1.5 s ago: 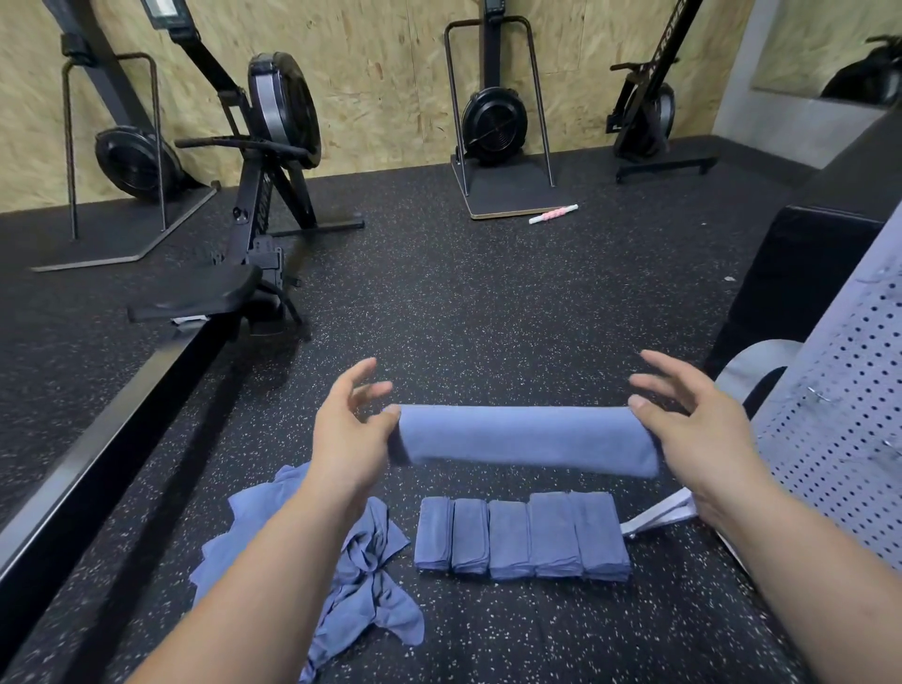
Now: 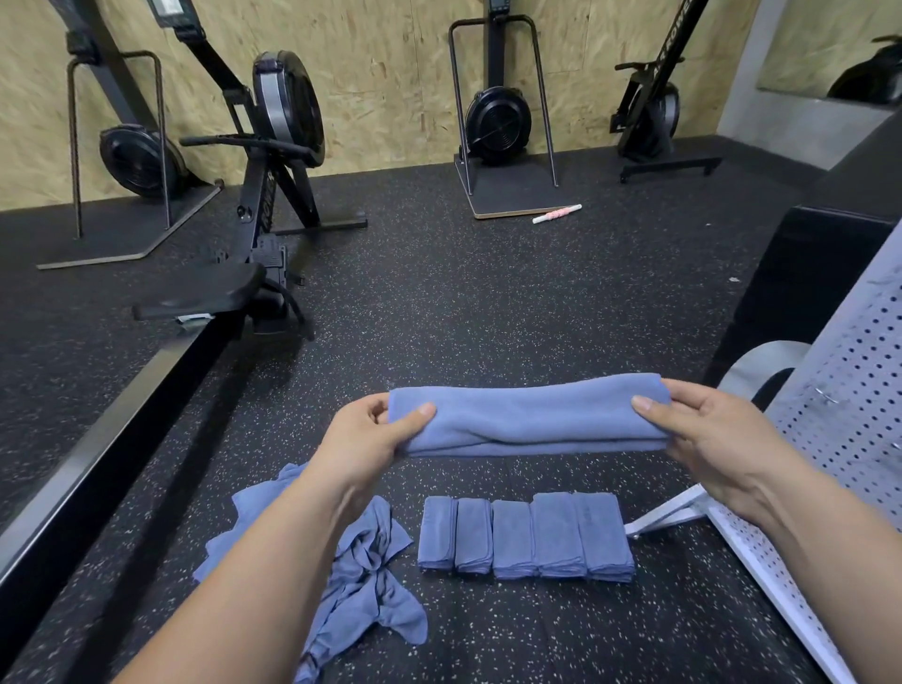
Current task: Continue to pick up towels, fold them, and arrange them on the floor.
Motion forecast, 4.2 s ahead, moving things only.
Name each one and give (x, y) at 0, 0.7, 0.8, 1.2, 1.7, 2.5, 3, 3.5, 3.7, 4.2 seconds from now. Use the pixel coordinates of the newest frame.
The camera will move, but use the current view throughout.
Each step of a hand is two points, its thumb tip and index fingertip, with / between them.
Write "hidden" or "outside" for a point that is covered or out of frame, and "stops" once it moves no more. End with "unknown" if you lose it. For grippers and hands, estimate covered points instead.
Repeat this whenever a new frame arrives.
blue towel: (528, 417) (536, 431) (536, 421) (516, 420) (553, 454) (553, 500) (557, 585) (519, 556) (507, 533) (516, 521)
left hand: (432, 404)/(429, 406) (480, 431)/(469, 414) (499, 442)/(492, 410) (510, 425)/(493, 415) (534, 430)/(536, 447) (541, 476)/(526, 482) (553, 590)/(532, 540) (514, 564)/(510, 529) (499, 544)/(498, 509) (504, 539)/(508, 502)
right hand: (635, 406)/(626, 388) (592, 408)/(605, 390) (572, 420)/(583, 390) (561, 445)/(552, 413) (565, 432)/(572, 409) (557, 502)/(576, 475) (565, 589)/(574, 549) (534, 559)/(529, 532) (524, 547)/(521, 515) (523, 541)/(525, 513)

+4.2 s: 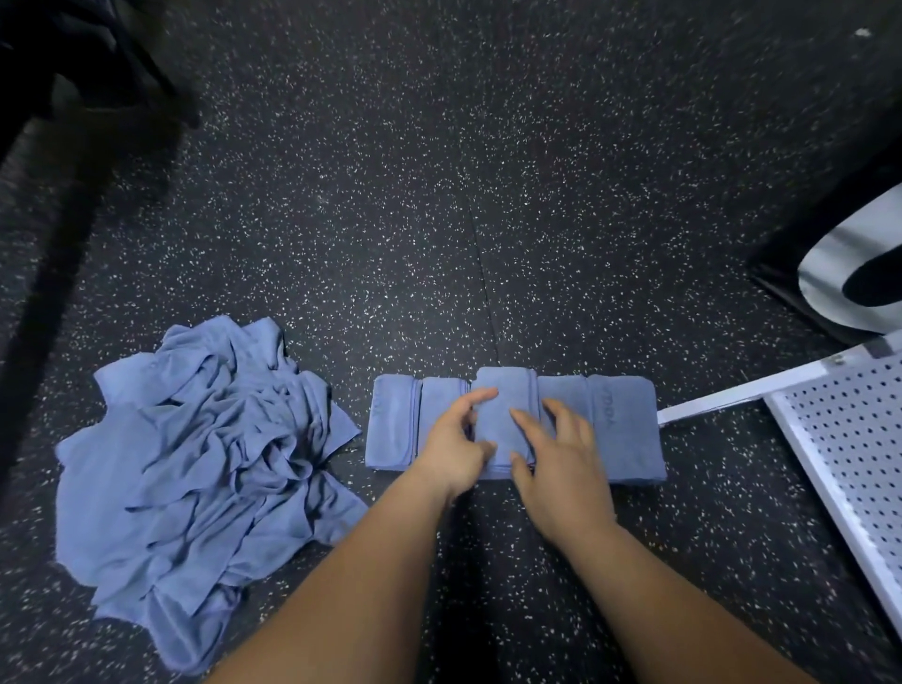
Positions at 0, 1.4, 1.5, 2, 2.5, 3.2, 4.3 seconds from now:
blue towel: (505, 416) (498, 437) stops
blue towel: hidden hidden hidden (192, 481) (77, 555) hidden outside
left hand: (486, 445)/(495, 394) (254, 575)/(243, 500) (223, 577)/(213, 502) (198, 530)/(195, 477) outside unknown
right hand: (514, 453)/(520, 410) (375, 533)/(376, 455) (351, 539)/(350, 464) (339, 529)/(339, 467) (264, 574)/(274, 486) unknown

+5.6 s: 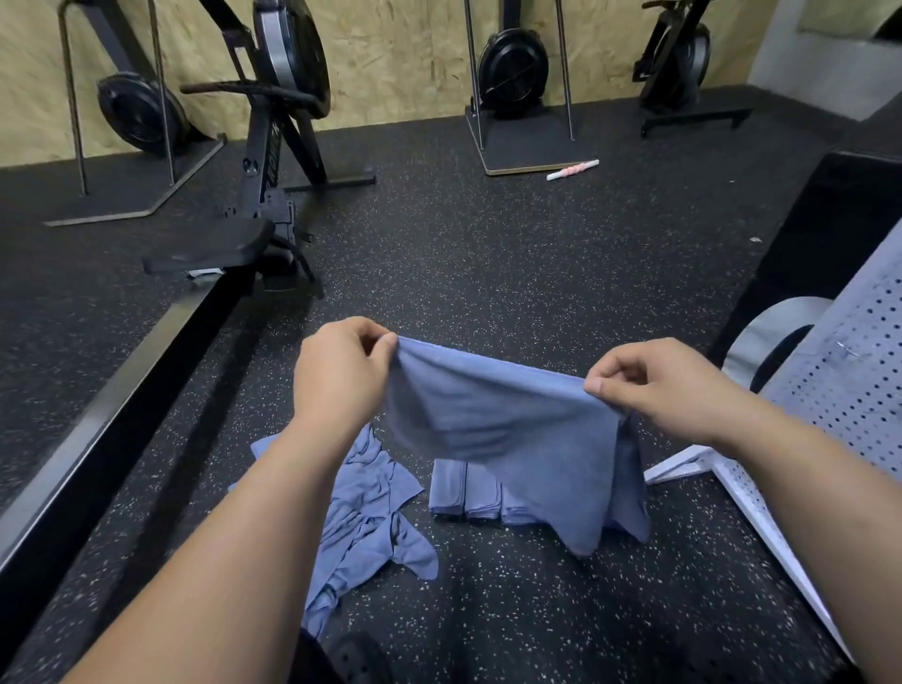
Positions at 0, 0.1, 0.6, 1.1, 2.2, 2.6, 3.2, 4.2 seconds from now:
blue towel: (524, 430) (544, 437) (526, 477) (534, 408) (535, 471) (525, 431) (507, 415) (526, 451)
left hand: (389, 335)/(391, 342) (422, 351)/(421, 351) (515, 386)/(514, 392) (455, 348)/(461, 357) (530, 392)/(531, 398) (510, 373)/(506, 381) (433, 338)/(432, 338) (542, 382)/(537, 338)
right hand: (588, 387)/(593, 396) (577, 384)/(582, 391) (542, 389)/(544, 392) (593, 387)/(589, 391) (546, 378)/(539, 390) (573, 378)/(574, 386) (598, 343)/(580, 338) (541, 371)/(540, 356)

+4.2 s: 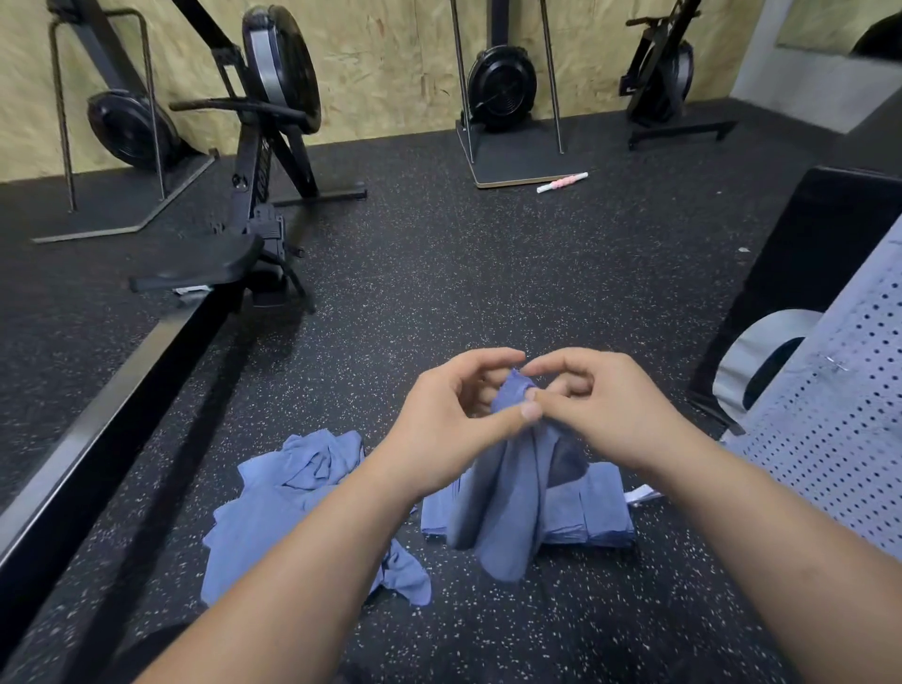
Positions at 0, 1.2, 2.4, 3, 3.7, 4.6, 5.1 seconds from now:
blue towel: (513, 479) (492, 437) (518, 411) (530, 416) (517, 404) (526, 450) (531, 448)
left hand: (528, 408)/(522, 362) (399, 337)/(409, 339) (389, 353)/(389, 377) (390, 358)/(397, 358) (375, 339)/(380, 344) (506, 374)/(510, 376) (506, 384)/(531, 378)
right hand: (528, 395)/(527, 380) (580, 407)/(595, 409) (646, 335)/(643, 344) (657, 321)/(659, 319) (648, 317)/(642, 329) (524, 376)/(524, 372) (529, 385)/(538, 376)

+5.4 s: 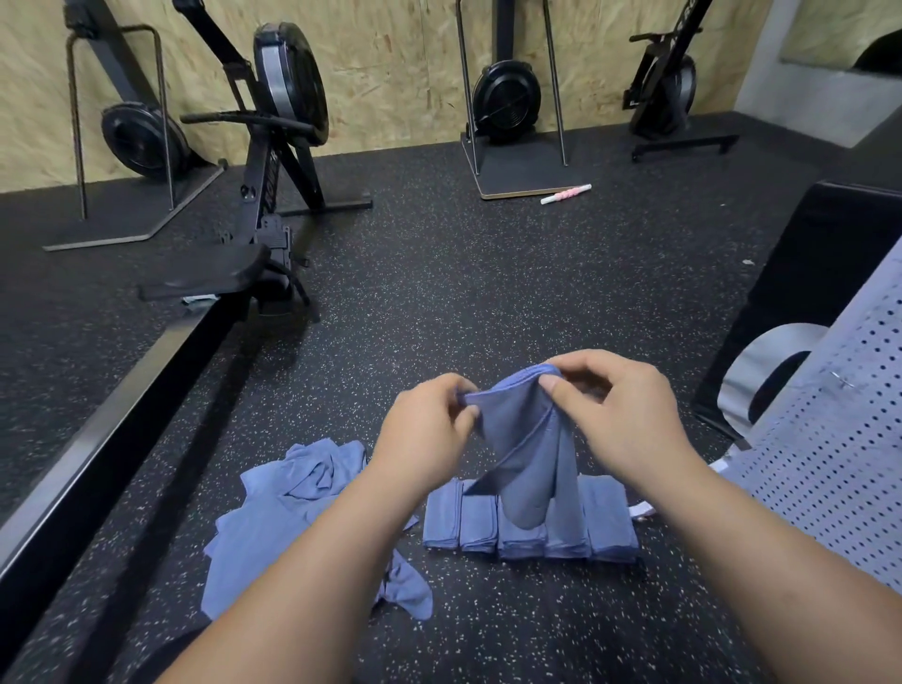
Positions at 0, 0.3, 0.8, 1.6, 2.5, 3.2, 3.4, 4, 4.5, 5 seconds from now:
blue towel: (528, 444) (540, 441) (548, 416) (507, 417) (500, 434) (481, 413) (480, 408) (517, 471) (485, 432) (517, 444)
left hand: (472, 408)/(477, 396) (477, 392)/(473, 383) (479, 389)/(471, 383) (439, 375)/(441, 372) (433, 341)/(434, 351) (353, 369)/(364, 362) (354, 365)/(347, 374) (517, 405)/(528, 387) (475, 377)/(485, 377) (502, 400)/(530, 380)
right hand: (550, 382)/(547, 375) (580, 361)/(581, 354) (581, 358)/(580, 348) (565, 378)/(563, 375) (554, 472)/(554, 450) (591, 366)/(606, 391) (591, 369)/(595, 365) (558, 392)/(553, 388) (553, 402)/(552, 395) (556, 399)/(551, 362)

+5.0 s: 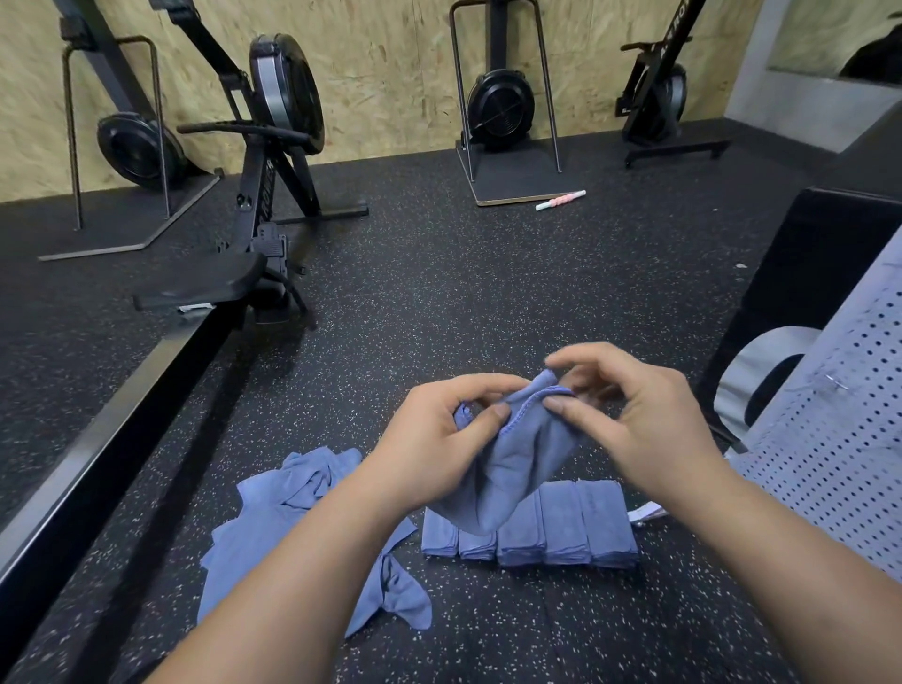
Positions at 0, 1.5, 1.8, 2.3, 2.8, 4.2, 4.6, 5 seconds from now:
blue towel: (514, 451) (520, 397) (522, 416) (524, 420) (520, 411) (518, 393) (524, 431) (514, 408)
left hand: (499, 407)/(526, 387) (374, 337)/(372, 355) (395, 360)/(385, 390) (393, 389)/(364, 338) (421, 416)/(414, 348) (381, 352)/(375, 394) (434, 428)/(428, 429) (478, 421)/(470, 408)
right hand: (553, 406)/(547, 370) (657, 337)/(665, 341) (640, 355)/(640, 368) (625, 385)/(650, 328) (615, 419)/(606, 373) (623, 373)/(619, 370) (609, 400)/(620, 397) (545, 416)/(548, 390)

